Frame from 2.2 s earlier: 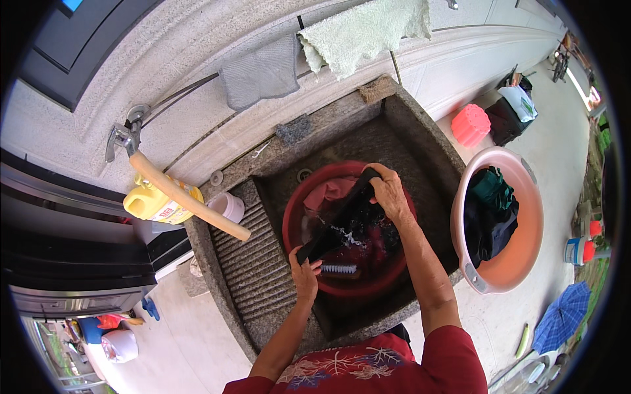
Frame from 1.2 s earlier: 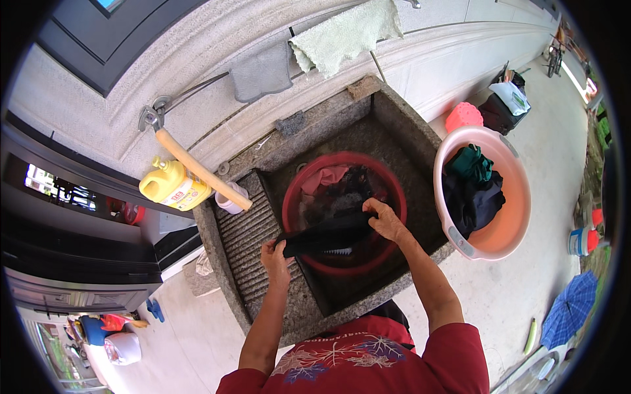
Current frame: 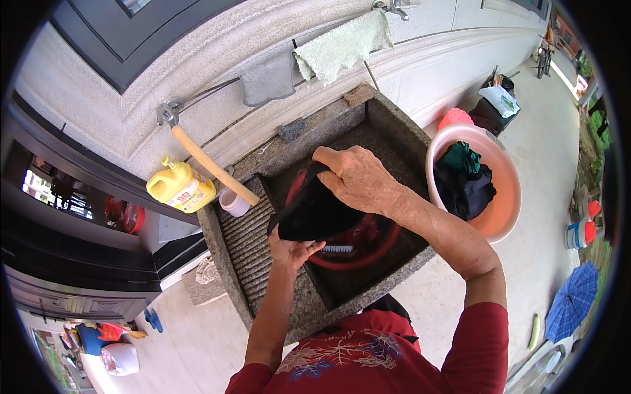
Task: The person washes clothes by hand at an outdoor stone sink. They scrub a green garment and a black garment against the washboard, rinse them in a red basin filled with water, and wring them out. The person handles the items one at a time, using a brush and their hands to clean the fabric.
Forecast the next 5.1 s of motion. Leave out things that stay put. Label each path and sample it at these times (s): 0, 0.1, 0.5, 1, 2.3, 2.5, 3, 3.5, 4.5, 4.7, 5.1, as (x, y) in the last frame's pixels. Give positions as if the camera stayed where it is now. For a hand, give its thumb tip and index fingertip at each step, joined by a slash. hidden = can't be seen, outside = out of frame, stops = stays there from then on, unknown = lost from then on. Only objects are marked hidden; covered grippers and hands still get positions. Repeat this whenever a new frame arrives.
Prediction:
black garment: (314, 212) (309, 197) (326, 168) (327, 202) (319, 160) (330, 195) (327, 219) (328, 177) (300, 207) (330, 217) (317, 209)
left hand: (281, 221)/(296, 220) (277, 204)/(294, 198) (241, 190)/(227, 187) (307, 229)/(304, 208) (242, 209)/(226, 197) (292, 229)/(294, 204) (319, 247)/(322, 235) (286, 225)/(274, 201) (281, 207)/(287, 205) (308, 231)/(311, 233) (291, 227)/(302, 232)
right hand: (326, 174)/(325, 160) (322, 150)/(322, 138) (407, 96)/(400, 85) (350, 192)/(345, 181) (381, 108)/(376, 95) (359, 164)/(354, 154) (346, 223)/(341, 221) (372, 116)/(353, 108) (339, 204)/(334, 185) (342, 217)/(335, 201) (319, 213)/(316, 201)

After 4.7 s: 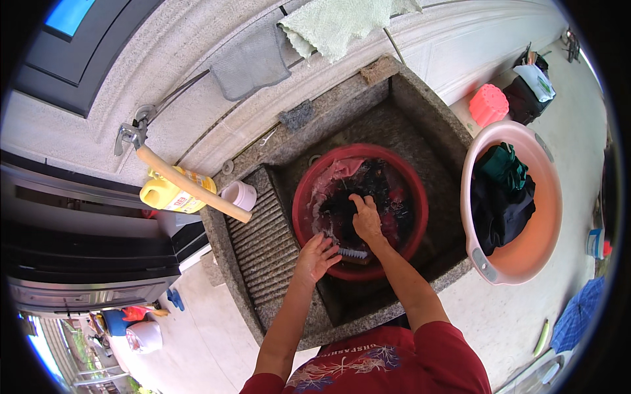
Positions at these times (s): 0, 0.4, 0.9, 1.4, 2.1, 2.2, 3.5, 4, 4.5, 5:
black garment: (344, 217) (328, 210) (311, 227) (323, 229) (327, 214) (328, 217) (308, 235) (327, 209) (335, 208) (317, 234)
left hand: (317, 235)/(322, 234) (299, 229)/(313, 231) (303, 221)/(317, 217) (315, 222)/(329, 222) (310, 226)/(313, 230) (309, 226)/(312, 230) (305, 223)/(318, 218) (297, 218)/(311, 225) (308, 225)/(321, 231) (301, 222)/(316, 219)
right hand: (359, 216)/(350, 198) (330, 215)/(328, 201) (290, 215)/(308, 209) (303, 205)/(319, 207) (342, 230)/(340, 221) (342, 225)/(341, 216) (295, 216)/(299, 205) (345, 196)/(353, 185) (341, 214)/(330, 199) (324, 245)/(312, 227)

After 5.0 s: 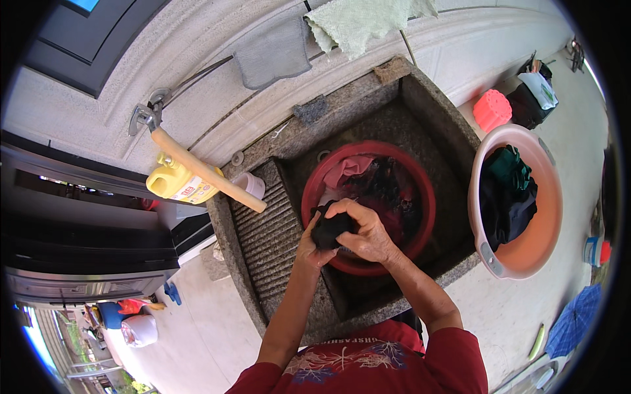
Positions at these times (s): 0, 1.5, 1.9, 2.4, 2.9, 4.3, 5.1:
black garment: (332, 227) (348, 251) (356, 247) (341, 262) (353, 244) (337, 218) (369, 252)
left hand: (314, 215)/(330, 212) (354, 274)/(359, 233) (370, 240)/(357, 228) (338, 244)/(371, 258) (372, 248)/(377, 241) (350, 224)/(352, 216) (394, 265)/(391, 252)
right hand: (341, 236)/(331, 218) (347, 213)/(337, 210) (338, 206)/(337, 205) (374, 199)/(328, 191) (340, 177)/(329, 165) (372, 232)/(383, 213) (343, 229)/(352, 229)

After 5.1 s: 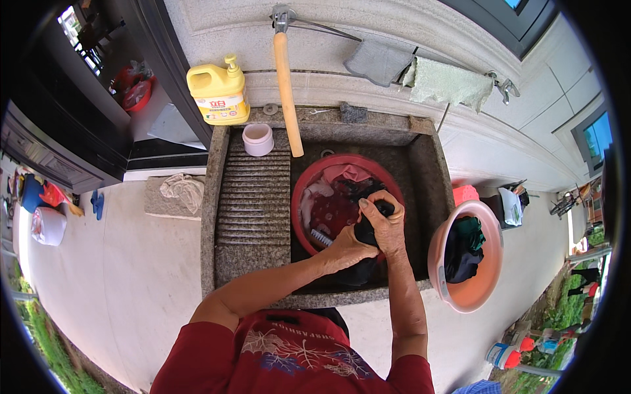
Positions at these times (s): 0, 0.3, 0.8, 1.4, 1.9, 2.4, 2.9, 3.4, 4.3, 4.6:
black garment: (368, 231) (357, 228) (343, 203) (394, 226) (471, 276) (459, 276) stops
dark patterned garment: (370, 189) (370, 189) (370, 189) (370, 189) (370, 189) (370, 189) (370, 189) (375, 194) (333, 191) (336, 205)
left hand: (377, 253)/(376, 243) (374, 236)/(366, 235) (351, 221)/(330, 204) (346, 210)/(350, 205) (332, 226)/(331, 226) (315, 230)/(313, 228) (315, 233)/(311, 228) (330, 252)/(334, 236) (315, 199)/(326, 201) (312, 207)/(323, 208)
right hand: (360, 204)/(366, 208) (345, 202)/(348, 201) (358, 191)/(359, 184) (398, 245)/(431, 216) (475, 282)/(499, 276) (463, 250)/(475, 241) (324, 230)/(326, 218) (366, 216)/(373, 202) (323, 193)/(330, 202) (334, 199)/(337, 207)

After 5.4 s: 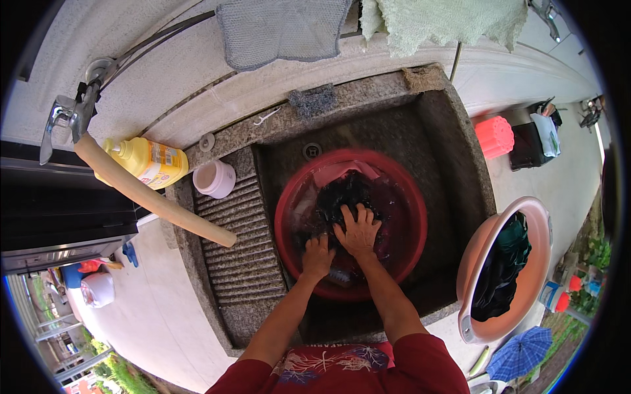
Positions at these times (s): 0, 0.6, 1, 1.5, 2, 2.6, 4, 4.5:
dark patterned garment: (342, 205) (349, 211) (347, 298) (364, 343) (335, 258) (386, 302) hidden (361, 253)
left hand: (335, 249)/(325, 230) (323, 249)/(321, 246) (308, 239)/(308, 236) (247, 268)/(239, 264) (248, 275)/(242, 271) (358, 238)/(351, 238) unknown
right hand: (338, 224)/(346, 206) (330, 214)/(339, 209) (379, 198)/(391, 218) (419, 215)/(420, 218) (350, 228)/(354, 221) (369, 242)/(366, 226) unknown

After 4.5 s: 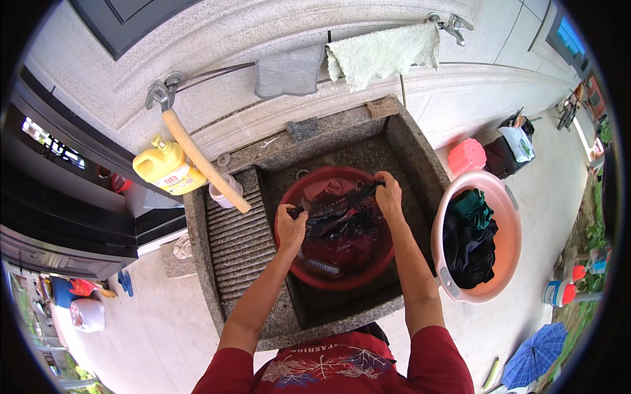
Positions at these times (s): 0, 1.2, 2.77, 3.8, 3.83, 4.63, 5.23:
dark patterned garment: (337, 213) (326, 224) (254, 300) (261, 290) (262, 294) (265, 282) (255, 268)
left hand: (303, 211)/(293, 207) (283, 235)/(288, 234) (243, 290)/(238, 285) (269, 294)/(242, 274) (268, 294)/(241, 275) (271, 290)/(246, 275) (262, 314)/(246, 300)
right hand: (378, 187)/(372, 174) (367, 207)/(361, 201) (243, 287)/(239, 279) (240, 264)/(236, 255) (241, 275)/(236, 267) (240, 253)/(245, 245) (256, 220)/(258, 211)

